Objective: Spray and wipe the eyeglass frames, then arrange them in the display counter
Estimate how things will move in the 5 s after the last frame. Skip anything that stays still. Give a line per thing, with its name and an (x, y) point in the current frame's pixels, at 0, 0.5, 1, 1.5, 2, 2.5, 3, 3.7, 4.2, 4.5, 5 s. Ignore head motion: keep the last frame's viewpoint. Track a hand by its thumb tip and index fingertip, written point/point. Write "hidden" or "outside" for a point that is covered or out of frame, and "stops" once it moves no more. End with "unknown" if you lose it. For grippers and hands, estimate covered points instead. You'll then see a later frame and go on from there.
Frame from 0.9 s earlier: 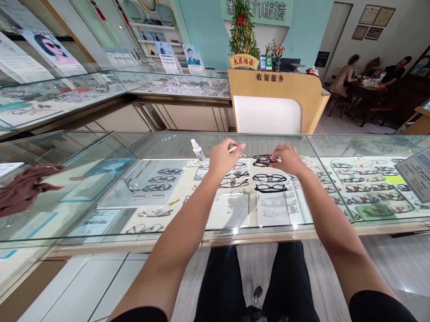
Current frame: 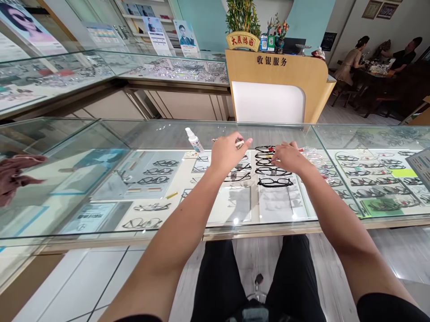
rectangular black eyeglasses with yellow tag: (267, 156) (267, 156) (268, 155) (270, 139) (253, 135) (250, 142) (250, 141) (266, 144) (271, 141) (276, 132) (273, 135)
beige cleaning cloth: (239, 143) (239, 143) (239, 143) (233, 137) (237, 165) (234, 168) (235, 155) (236, 139) (231, 137) (254, 154) (254, 153)
right hand: (272, 161)/(272, 164) (272, 159)/(273, 166) (270, 155)/(271, 163) (273, 144)/(269, 147) (261, 152)/(248, 140) (262, 153)/(245, 145) (264, 147)/(256, 148) (264, 144)/(268, 146) (268, 140)/(273, 143) (277, 132)/(278, 136) (273, 133)/(271, 137)

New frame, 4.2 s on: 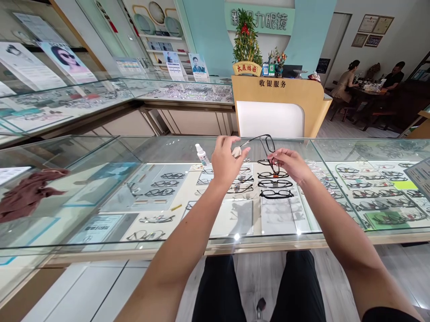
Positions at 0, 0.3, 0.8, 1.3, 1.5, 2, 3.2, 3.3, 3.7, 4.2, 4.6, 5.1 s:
rectangular black eyeglasses with yellow tag: (271, 155) (276, 148) (274, 150) (279, 144) (279, 144) (301, 134) (296, 137) (293, 138) (270, 152) (261, 163) (268, 154) (271, 152)
beige cleaning cloth: (236, 152) (257, 167) (257, 167) (255, 165) (254, 164) (237, 169) (233, 177) stops
small white spray bottle: (202, 156) (202, 156) (202, 156) (202, 156) (202, 156) (202, 156) (192, 145) (196, 139) (231, 151) (249, 159) (252, 163) (203, 147)
left hand: (245, 147)/(240, 142) (266, 165)/(267, 158) (263, 162)/(266, 161) (255, 158)/(260, 159) (260, 161)/(261, 164) (245, 156)/(246, 152) (203, 144)/(200, 146) (208, 135)/(207, 140) (220, 125)/(234, 158) (253, 146)/(246, 167) (261, 155)/(248, 170) (211, 152)/(206, 146)
right hand: (269, 154)/(273, 156) (276, 147)/(279, 151) (273, 148)/(271, 151) (281, 146)/(278, 145) (280, 144)/(276, 144) (303, 130)/(299, 134) (298, 131)/(296, 138) (294, 133)/(293, 140) (269, 152)/(272, 157) (261, 161)/(265, 166) (271, 151)/(272, 157) (273, 150)/(274, 155)

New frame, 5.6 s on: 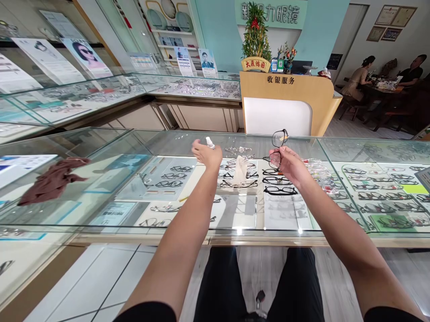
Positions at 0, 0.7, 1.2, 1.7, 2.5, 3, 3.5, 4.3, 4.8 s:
beige cleaning cloth: (240, 170) (239, 170) (240, 170) (244, 155) hidden (279, 158) (279, 160) (280, 160) (276, 158)
left hand: (214, 149)/(202, 139) (241, 166)/(238, 168) (238, 164)/(238, 166) (236, 140)/(236, 142) (261, 145)/(254, 151) (278, 160)/(273, 159) (281, 168)/(273, 164) (276, 154)/(266, 166) (272, 151)/(268, 162)

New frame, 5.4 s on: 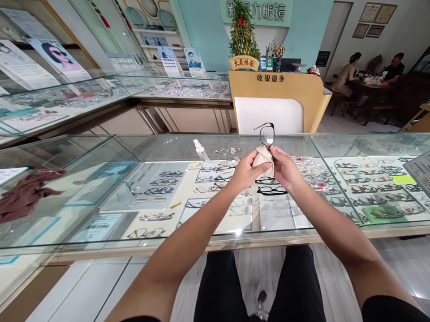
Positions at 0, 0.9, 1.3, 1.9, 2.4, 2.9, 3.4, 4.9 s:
rectangular black eyeglasses with yellow tag: (267, 147) (264, 151) (260, 157) (258, 159) (253, 166) (256, 165) (271, 148) (256, 135)
beige cleaning cloth: (263, 161) (250, 154) (251, 152) (250, 152) (250, 154) (250, 154) (234, 146) (231, 147)
left hand: (276, 165)/(270, 151) (245, 138)/(257, 148) (250, 143)/(251, 151) (253, 142)/(248, 155) (255, 144)/(249, 155) (258, 147)/(250, 157) (239, 138)/(240, 141) (253, 138)/(229, 122)
right hand: (268, 145)/(267, 150) (266, 149)/(267, 153) (256, 159)/(259, 163) (258, 158)/(258, 165) (256, 164)/(253, 168) (256, 163)/(255, 168) (272, 144)/(271, 150) (265, 148)/(275, 127)

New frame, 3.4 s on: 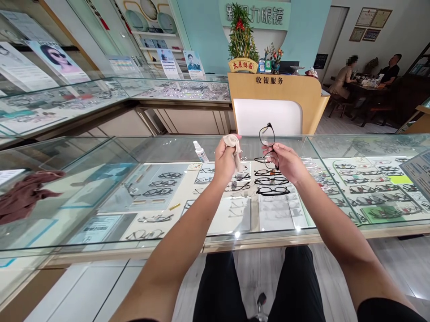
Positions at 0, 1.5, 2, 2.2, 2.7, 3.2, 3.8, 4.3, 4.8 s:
rectangular black eyeglasses with yellow tag: (269, 148) (255, 136) (262, 67) (267, 72) (260, 68) (261, 69) (266, 70) (259, 68) (254, 69)
beige cleaning cloth: (233, 147) (230, 148) (217, 95) (216, 98) (203, 94) (206, 96) (213, 97) (209, 96) (207, 95)
left hand: (238, 139)/(240, 142) (252, 139)/(228, 123) (265, 84)/(213, 60) (262, 89)/(218, 68) (244, 86)/(216, 63) (244, 88)/(221, 64) (245, 90)/(233, 76) (249, 83)/(216, 62) (251, 80)/(214, 57)
right hand: (270, 145)/(270, 151) (264, 149)/(274, 129) (290, 88)/(300, 50) (291, 94)/(303, 56) (289, 89)/(298, 54) (286, 87)/(302, 54) (289, 86)/(305, 49) (282, 90)/(294, 60) (278, 92)/(289, 70)

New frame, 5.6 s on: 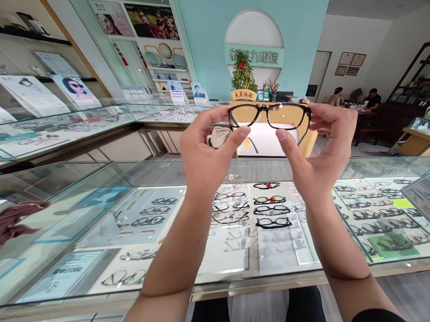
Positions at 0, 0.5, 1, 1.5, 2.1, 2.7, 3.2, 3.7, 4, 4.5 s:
rectangular black eyeglasses with yellow tag: (266, 115) (259, 112) (256, 113) (248, 113) (255, 112) (253, 112) (260, 118) (262, 119) (258, 118) (262, 117)
beige cleaning cloth: (219, 137) (218, 138) (219, 138) (218, 143) (221, 139) (223, 139) (226, 144) (227, 144) (222, 144) (228, 145)
left hand: (249, 125)/(236, 110) (250, 124)/(225, 100) (253, 125)/(210, 98) (254, 129)/(205, 99) (250, 127)/(213, 100) (249, 128)/(212, 98) (259, 136)/(216, 102) (259, 136)/(217, 100) (254, 132)/(216, 101) (254, 127)/(229, 109)
right hand: (279, 131)/(301, 106) (275, 132)/(295, 102) (275, 130)/(291, 105) (270, 131)/(278, 108) (274, 131)/(289, 100) (276, 131)/(291, 96) (304, 118)/(288, 106) (303, 116)/(290, 111) (300, 120)/(284, 115) (306, 120)/(289, 112)

